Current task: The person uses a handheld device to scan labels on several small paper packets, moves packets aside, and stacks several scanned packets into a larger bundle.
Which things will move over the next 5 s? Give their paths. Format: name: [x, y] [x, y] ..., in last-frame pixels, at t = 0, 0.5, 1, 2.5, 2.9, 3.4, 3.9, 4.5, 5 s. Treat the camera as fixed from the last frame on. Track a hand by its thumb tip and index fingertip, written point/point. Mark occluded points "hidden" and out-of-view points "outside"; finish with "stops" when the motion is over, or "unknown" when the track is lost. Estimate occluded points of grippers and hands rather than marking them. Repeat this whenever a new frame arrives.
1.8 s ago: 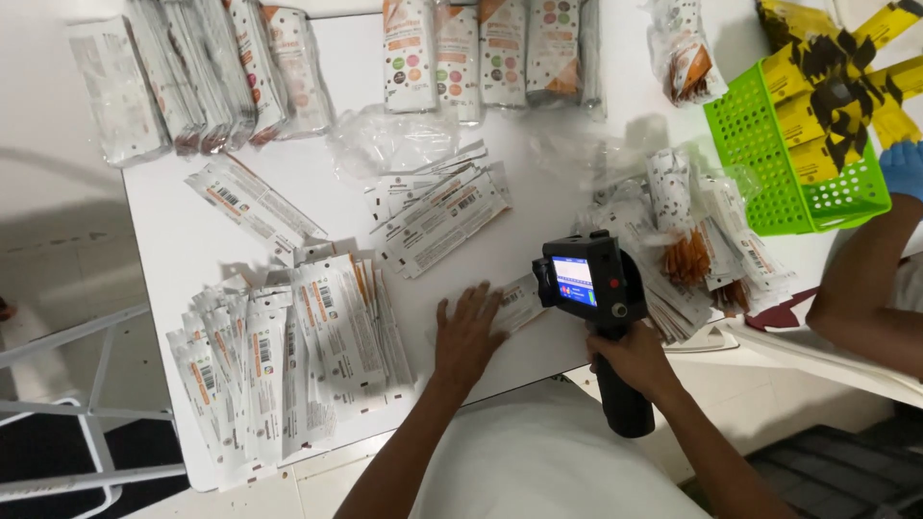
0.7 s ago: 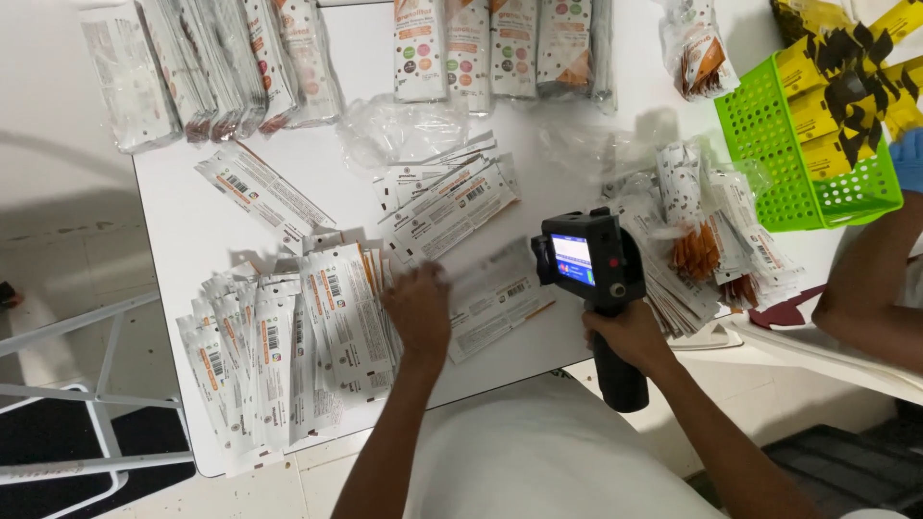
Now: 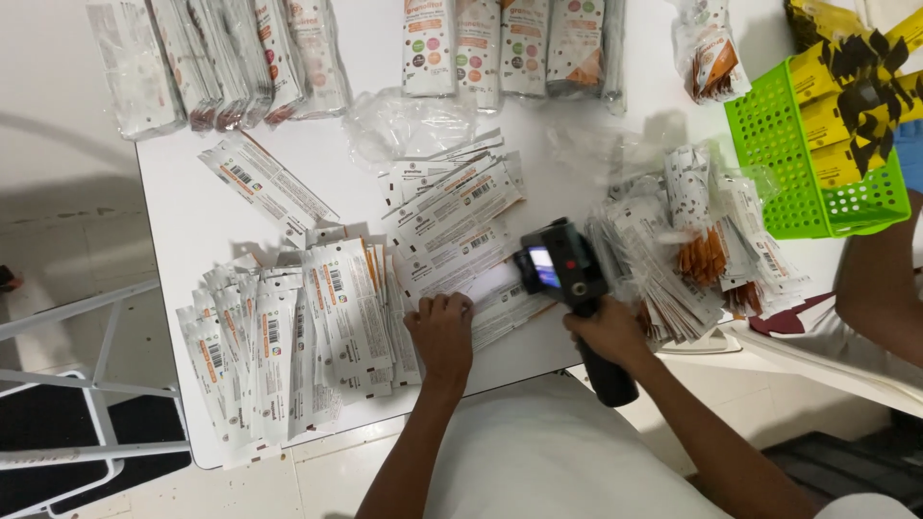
black handheld label scanner: [574, 291] [543, 311] [595, 288] [547, 303] [599, 290] [613, 296] [611, 295] [634, 291] [535, 315]
left hand: [467, 313]/[465, 307] [475, 315]/[467, 306] [471, 316]/[468, 317] [469, 317]/[461, 311] [467, 319]/[461, 314] [467, 319]/[461, 318] [487, 344]/[485, 333] [450, 283]/[451, 273] [473, 320]/[466, 310]
right hand: [560, 322]/[572, 330] [537, 340]/[547, 343] [571, 317]/[582, 330] [541, 335]/[553, 342] [582, 321]/[595, 340] [587, 331]/[597, 339] [580, 329]/[599, 312] [599, 328]/[611, 313] [536, 345]/[548, 355]

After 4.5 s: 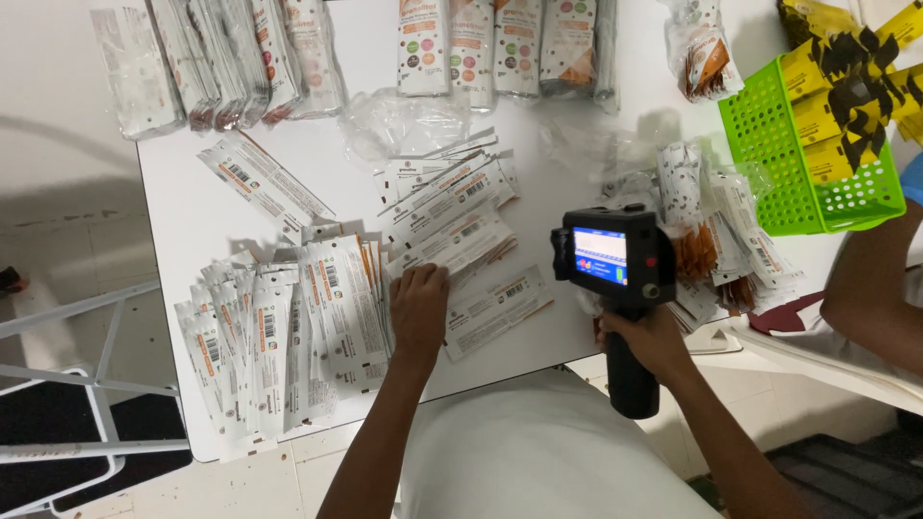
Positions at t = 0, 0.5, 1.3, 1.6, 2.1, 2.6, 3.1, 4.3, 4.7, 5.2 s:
black handheld label scanner: [623, 285] [526, 310] [598, 284] [534, 308] [598, 280] [564, 298] [563, 295] [592, 288] [572, 251] [562, 211]
bundle of white and orange packets: [450, 206] [450, 206] [450, 206] [450, 206] [450, 206] [450, 206] [450, 206] [450, 206] [449, 196] [466, 188]
thin stack of white packets: [498, 313] [498, 313] [498, 313] [498, 313] [498, 313] [498, 313] [498, 313] [463, 262] hidden hidden
left hand: [442, 280]/[444, 270] [466, 317]/[459, 307] [448, 297]/[445, 296] [472, 310]/[461, 302] [468, 297]/[464, 298] [469, 314]/[463, 304] [468, 318]/[467, 315] [449, 284]/[447, 280] [470, 271]/[453, 204] [460, 210]/[454, 191]
right hand: [588, 323]/[600, 308] [527, 340]/[539, 350] [570, 313]/[582, 319] [532, 337]/[539, 339] [565, 321]/[579, 299] [555, 335]/[561, 330] [556, 329]/[567, 325] [569, 326]/[570, 323] [547, 281]/[548, 269] [524, 235]/[545, 225]

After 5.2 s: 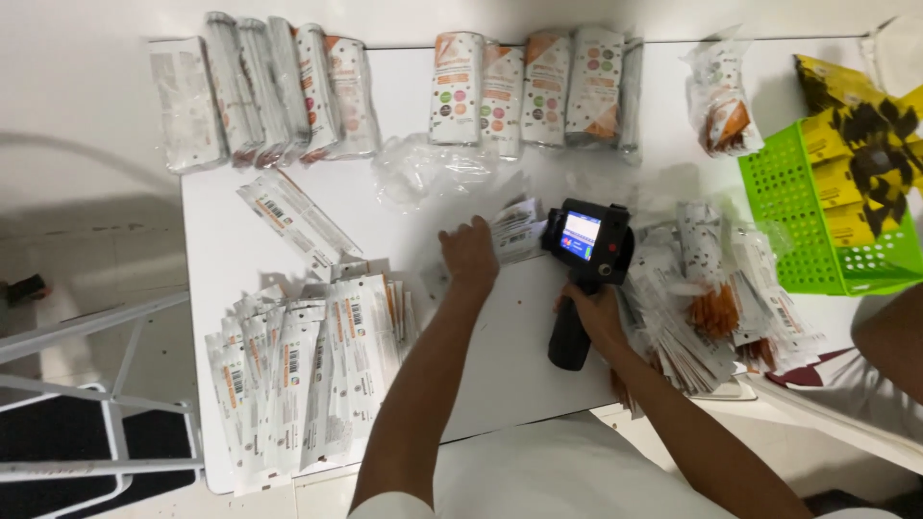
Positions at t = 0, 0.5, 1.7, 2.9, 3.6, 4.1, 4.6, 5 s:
bundle of white and orange packets: [493, 238] [459, 331] [367, 370] [420, 407] [443, 363] [458, 397] [522, 346] [552, 346]
large pile of white packets: [307, 375] [307, 375] [363, 352] hidden hidden hidden hidden hidden
clear plastic bag: [433, 173] [433, 173] [433, 173] [433, 173] [433, 173] [433, 173] [433, 173] [449, 162]
left hand: [484, 255]/[479, 237] [488, 368]/[444, 328] [391, 387]/[335, 370] [520, 488]/[506, 398] [438, 404]/[425, 377] [451, 428]/[414, 353] [542, 414]/[493, 345] [404, 187]/[417, 125]
right hand: [548, 286]/[568, 276] [459, 336]/[468, 313] [409, 361]/[424, 336] [455, 412]/[453, 355] [477, 371]/[519, 285] [476, 398]/[469, 359] [490, 347]/[514, 319] [529, 334]/[531, 312]

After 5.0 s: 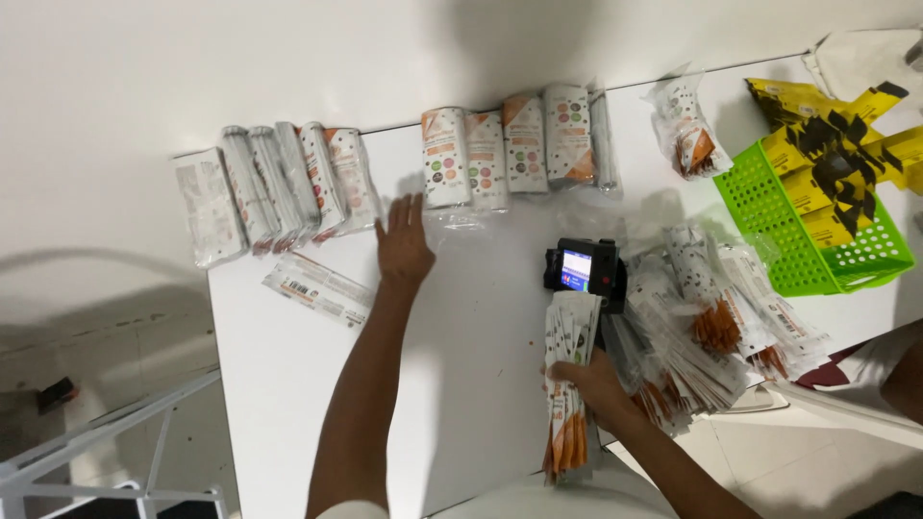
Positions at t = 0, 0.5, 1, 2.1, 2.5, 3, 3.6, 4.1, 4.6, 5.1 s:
bundle of white and orange packets: [571, 382] [563, 375] [549, 412] [559, 434] [565, 427] [620, 444] [638, 456] [788, 302] [774, 311] [774, 311]
clear plastic bag: [450, 221] [437, 258] [484, 327] [496, 344] [510, 350] [546, 333] [586, 372] [786, 252] [754, 274] [754, 274]
pack of white and orange packets: [444, 157] [444, 157] [444, 157] [444, 157] [444, 157] [444, 157] [444, 157] [444, 157] [438, 144] [558, 465]
left hand: [412, 250]/[418, 195] [430, 290]/[435, 286] [467, 371]/[460, 359] [501, 380]/[496, 353] [524, 391]/[515, 382] [577, 375]/[555, 332] [649, 447]/[651, 426] [525, 228]/[486, 206] [463, 179]/[417, 174] [576, 501]/[544, 425]
right hand: [548, 373]/[547, 352] [540, 378]/[522, 325] [515, 435]/[506, 388] [553, 475]/[533, 389] [564, 457]/[556, 392] [604, 456]/[584, 427] [632, 476]/[606, 421] [774, 319]/[811, 269] [777, 264]/[814, 229] [603, 487]/[567, 437]

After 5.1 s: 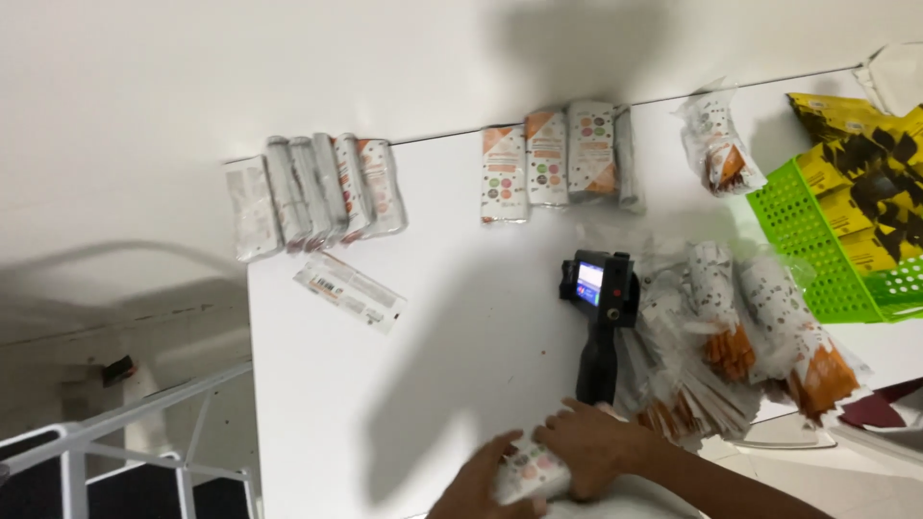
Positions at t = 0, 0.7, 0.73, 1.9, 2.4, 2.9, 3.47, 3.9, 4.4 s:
pack of white and orange packets: [531, 473] outside outside [537, 431] [507, 444] [456, 409] [472, 412] stops
pack of white and orange packets: [503, 174] [503, 174] [503, 174] [503, 174] [503, 174] [503, 174] [459, 178] [411, 333] [424, 471]
clear plastic wrapper: hidden hidden hidden [568, 433] [523, 432] [615, 223] [587, 222] stops
left hand: [542, 507]/[518, 433] outside outside [546, 513]/outside [452, 422]/[446, 409] [409, 418]/[395, 417] [390, 414]/[369, 415] [434, 363]/[370, 326] [394, 475]/[311, 455]
right hand: [572, 493]/[541, 445] outside outside [555, 470]/[542, 457] [564, 468]/[547, 447] [660, 223]/[656, 239] [449, 208]/[471, 223] [423, 321]/[441, 335] outside/[453, 431]

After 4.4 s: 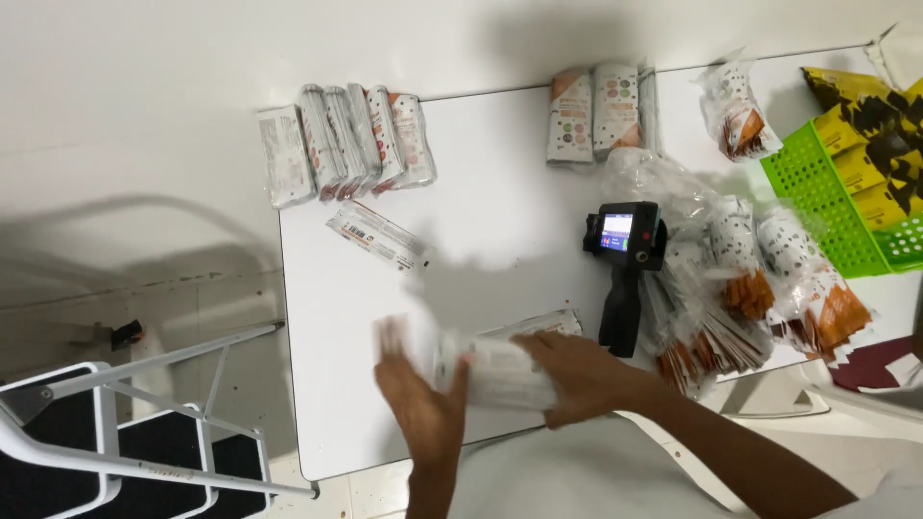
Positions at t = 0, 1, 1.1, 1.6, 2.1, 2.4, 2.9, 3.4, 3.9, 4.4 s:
black handheld label scanner: [625, 259] [625, 259] [625, 259] [625, 259] [625, 259] [625, 259] [612, 255] [560, 337] [596, 325] [545, 340]
pack of white and orange packets: [541, 327] [541, 327] [541, 327] [541, 327] [541, 327] [541, 327] [510, 329] [467, 312] stops
pack of white and orange packets: [483, 371] [575, 392] [574, 374] [519, 349] [370, 383] [384, 380] [369, 389] stops
clear plastic wrapper: hidden [533, 394] [498, 366] [527, 303] [712, 118] [712, 179] stops
white barcode packet: hidden hidden hidden hidden hidden hidden hidden hidden [500, 326] [446, 279]
left hand: [466, 356]/[394, 327] [498, 334]/[514, 375] [442, 338]/[469, 372] [494, 324]/[494, 320] [338, 384]/[299, 394] [376, 364]/[354, 354] [487, 356]/[480, 345] [486, 354]/[479, 349] [480, 345]/[471, 347] [488, 351]/[478, 345]
right hand: [545, 425]/[512, 339] [639, 404]/[581, 379] [634, 384]/[571, 375] [569, 393]/[533, 310] [674, 183]/[724, 137] [622, 292]/[640, 293] [593, 280]/[597, 290] [553, 369]/[571, 377] [585, 355]/[598, 362] [543, 370]/[560, 379]

